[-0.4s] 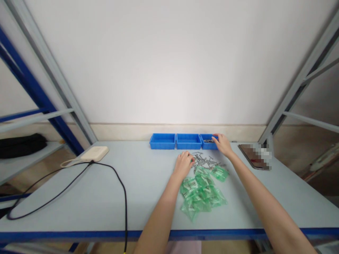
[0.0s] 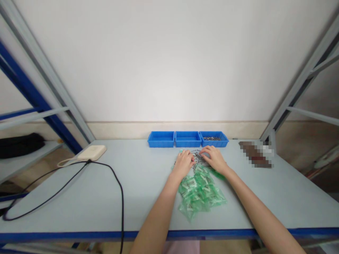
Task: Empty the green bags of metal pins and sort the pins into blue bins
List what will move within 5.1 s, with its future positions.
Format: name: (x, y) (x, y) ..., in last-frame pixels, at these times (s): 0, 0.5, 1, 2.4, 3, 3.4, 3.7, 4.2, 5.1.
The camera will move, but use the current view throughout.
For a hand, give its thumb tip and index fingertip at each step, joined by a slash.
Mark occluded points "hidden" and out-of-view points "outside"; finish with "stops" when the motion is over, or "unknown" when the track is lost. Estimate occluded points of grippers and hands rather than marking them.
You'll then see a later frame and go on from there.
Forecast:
left hand: (195, 163)/(194, 161) (196, 162)/(196, 161) (197, 155)/(196, 157) (193, 149)/(191, 157) (194, 150)/(193, 157) (194, 150)/(193, 156) (194, 150)/(191, 159) (192, 149)/(192, 153) (197, 159)/(196, 159)
right hand: (202, 155)/(200, 155) (199, 159)/(200, 160) (201, 152)/(201, 156) (199, 153)/(198, 156) (200, 152)/(199, 157) (200, 152)/(199, 157) (200, 151)/(200, 159) (203, 147)/(203, 154) (198, 159)/(197, 159)

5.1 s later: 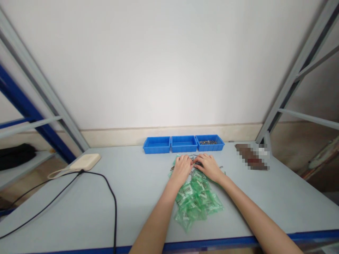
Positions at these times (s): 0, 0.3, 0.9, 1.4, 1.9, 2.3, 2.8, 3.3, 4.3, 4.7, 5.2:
metal pin: hidden (195, 159) (195, 157) (195, 156) (195, 157) (195, 157) (197, 151) hidden hidden hidden hidden
left hand: (193, 165)/(193, 165) (193, 161)/(194, 162) (192, 158)/(194, 163) (192, 157)/(192, 165) (192, 157)/(192, 165) (192, 157)/(191, 166) (184, 152)/(187, 162) (184, 151)/(187, 160) (191, 156)/(192, 163) stops
right hand: (194, 165)/(194, 164) (197, 159)/(198, 162) (198, 156)/(198, 160) (197, 157)/(199, 164) (198, 157)/(201, 164) (197, 157)/(199, 164) (200, 149)/(201, 157) (202, 157)/(201, 156) (199, 156)/(199, 160) stops

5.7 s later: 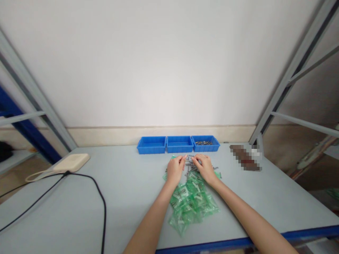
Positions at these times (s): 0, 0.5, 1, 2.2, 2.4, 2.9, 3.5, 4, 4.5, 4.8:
metal pin: hidden hidden hidden (185, 158) (187, 157) (186, 156) (186, 156) (187, 155) (204, 143) hidden
left hand: (186, 155)/(184, 167) (187, 156)/(185, 168) (186, 155)/(185, 165) (183, 156)/(183, 160) (184, 156)/(183, 164) (184, 155)/(184, 161) (184, 154)/(184, 160) (184, 155)/(184, 161) (177, 151)/(180, 157) (178, 151)/(182, 157)
right hand: (192, 158)/(193, 165) (192, 158)/(194, 165) (194, 157)/(195, 162) (188, 159)/(187, 162) (189, 158)/(188, 161) (189, 156)/(190, 162) (189, 156)/(190, 162) (190, 156)/(192, 162) (204, 136)/(206, 145) (216, 154)/(217, 156)

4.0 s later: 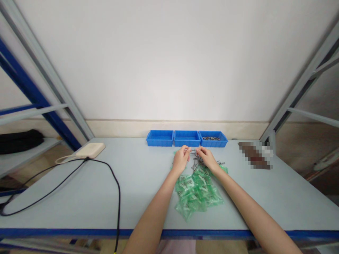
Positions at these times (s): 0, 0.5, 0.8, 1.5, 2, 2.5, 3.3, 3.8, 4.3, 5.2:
metal pin: (194, 149) (211, 138) hidden hidden hidden hidden hidden hidden hidden hidden
metal pin: hidden hidden hidden (213, 165) (196, 150) (199, 150) (196, 151) (197, 152) (198, 152) (213, 133)
left hand: (191, 148)/(191, 154) (184, 144)/(187, 150) (185, 144)/(189, 150) (184, 144)/(187, 157) (192, 148)/(192, 160) (197, 149)/(196, 158) (195, 149)/(194, 157) (194, 149)/(192, 159) (195, 149)/(192, 159) (185, 144)/(188, 152)
right hand: (196, 149)/(198, 155) (211, 131)/(213, 140) (223, 149)/(224, 151) (213, 163)/(215, 165) (198, 150)/(200, 152) (200, 149)/(199, 151) (198, 153)/(198, 155) (199, 152)/(199, 157) (200, 151)/(202, 158) (217, 131)/(216, 138)

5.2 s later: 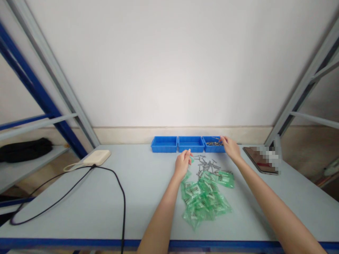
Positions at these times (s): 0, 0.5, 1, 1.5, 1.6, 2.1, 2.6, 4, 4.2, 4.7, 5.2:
metal pin: hidden hidden (201, 167) (202, 163) (203, 163) (203, 159) (204, 157) (212, 144) hidden hidden hidden
left hand: (190, 150)/(193, 157) (190, 149)/(191, 157) (191, 151)/(192, 159) (202, 161)/(201, 167) (201, 159)/(200, 166) (201, 157)/(198, 166) (201, 156)/(199, 165) (186, 148)/(188, 154) (174, 145)/(179, 152) (173, 146)/(178, 153) (183, 148)/(184, 155)
right hand: (220, 136)/(220, 143) (201, 171)/(201, 171) (203, 166)/(203, 168) (205, 164)/(206, 165) (205, 163)/(206, 165) (206, 158)/(208, 166) (207, 157)/(207, 164) (215, 142)/(214, 149) (214, 139)/(216, 138) (182, 168)/(182, 166) (188, 158)/(188, 159)

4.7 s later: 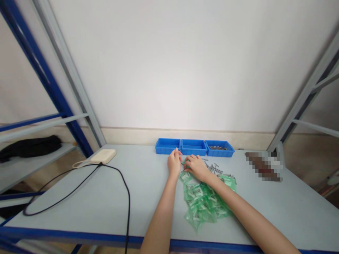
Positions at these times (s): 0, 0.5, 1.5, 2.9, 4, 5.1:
metal pin: hidden (191, 159) (205, 159) (204, 159) (215, 148) hidden
left hand: (177, 148)/(181, 155) (187, 150)/(187, 158) (202, 158)/(200, 165) (202, 157)/(199, 166) (170, 148)/(176, 152) (204, 162)/(203, 169)
right hand: (185, 170)/(185, 168) (192, 160)/(191, 161) (208, 161)/(208, 166) (208, 160)/(208, 167) (215, 150)/(218, 154) (206, 164)/(204, 166)

